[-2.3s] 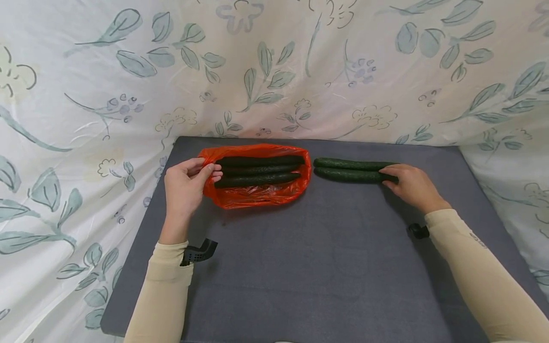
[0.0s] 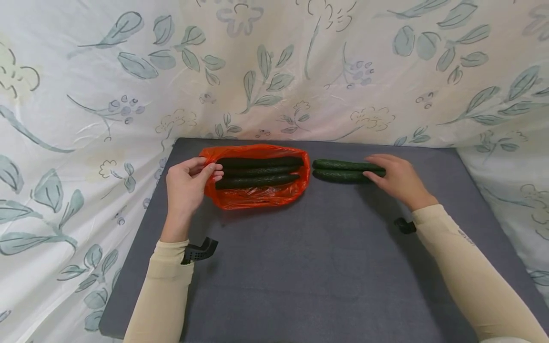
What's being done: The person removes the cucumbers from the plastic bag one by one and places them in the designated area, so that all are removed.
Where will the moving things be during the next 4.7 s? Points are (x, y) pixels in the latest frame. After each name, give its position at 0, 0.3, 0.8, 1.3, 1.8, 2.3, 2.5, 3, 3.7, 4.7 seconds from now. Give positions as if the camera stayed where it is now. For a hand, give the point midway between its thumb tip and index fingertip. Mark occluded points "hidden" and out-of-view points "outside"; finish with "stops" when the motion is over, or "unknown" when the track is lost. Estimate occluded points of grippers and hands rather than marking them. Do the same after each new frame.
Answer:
right hand: (367, 168) (355, 163) (333, 160) (319, 161) (308, 163) (292, 170) (287, 172) (278, 176) (274, 182) (274, 183)

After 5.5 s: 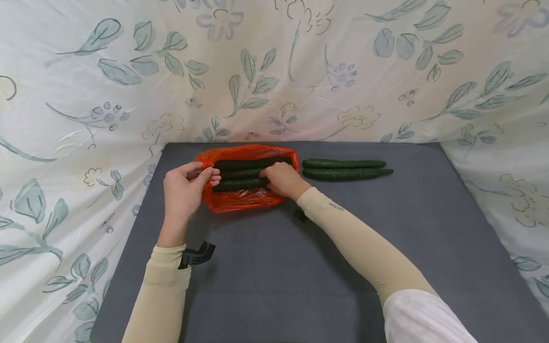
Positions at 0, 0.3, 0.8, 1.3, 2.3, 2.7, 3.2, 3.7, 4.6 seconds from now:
dark green cucumber: (251, 183) (252, 183) (249, 184) (250, 183) (249, 176) (249, 176) (249, 174) (253, 173) (265, 170)
right hand: (264, 181) (264, 181) (263, 181) (264, 179) (259, 175) (260, 174) (265, 171) (274, 170) (293, 167)

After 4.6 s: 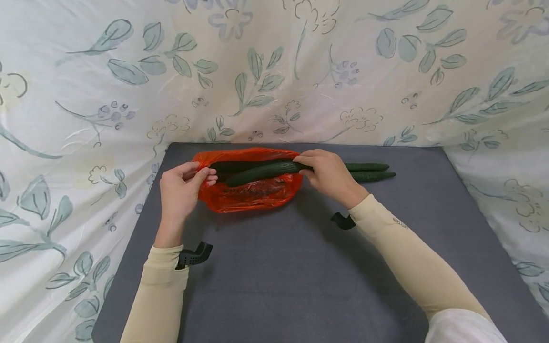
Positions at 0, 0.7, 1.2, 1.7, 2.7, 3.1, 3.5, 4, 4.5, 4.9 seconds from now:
dark green cucumber: (271, 170) (289, 169) (302, 171) (314, 165) (342, 164) (351, 166) (353, 170) (350, 178) (350, 183) (349, 185)
right hand: (298, 167) (318, 169) (333, 170) (347, 167) (375, 166) (384, 169) (384, 174) (381, 182) stops

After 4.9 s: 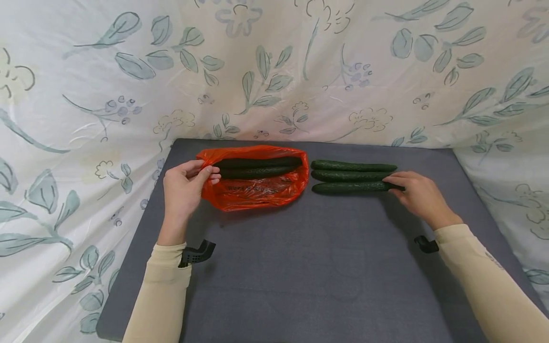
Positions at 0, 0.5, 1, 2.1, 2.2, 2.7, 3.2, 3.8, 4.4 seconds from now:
right hand: (390, 187) (387, 189) (385, 190) (384, 188) (382, 186) (367, 178) (351, 169) (325, 161) (304, 160)

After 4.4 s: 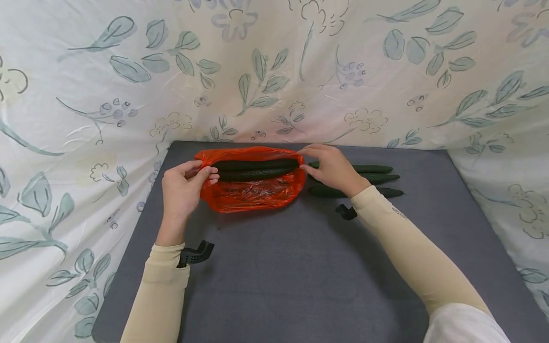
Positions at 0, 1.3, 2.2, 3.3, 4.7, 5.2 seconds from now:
right hand: (300, 162) (270, 171) (268, 164) (270, 165) (275, 167) (293, 168)

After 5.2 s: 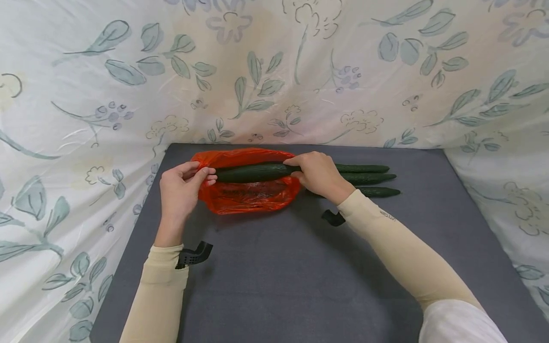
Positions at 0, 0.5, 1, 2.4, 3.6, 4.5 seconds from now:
dark green cucumber: (257, 171) (267, 171) (286, 176) (330, 184) (350, 193) (350, 199)
right hand: (289, 169) (303, 171) (319, 176) (362, 185) (380, 197) (380, 201)

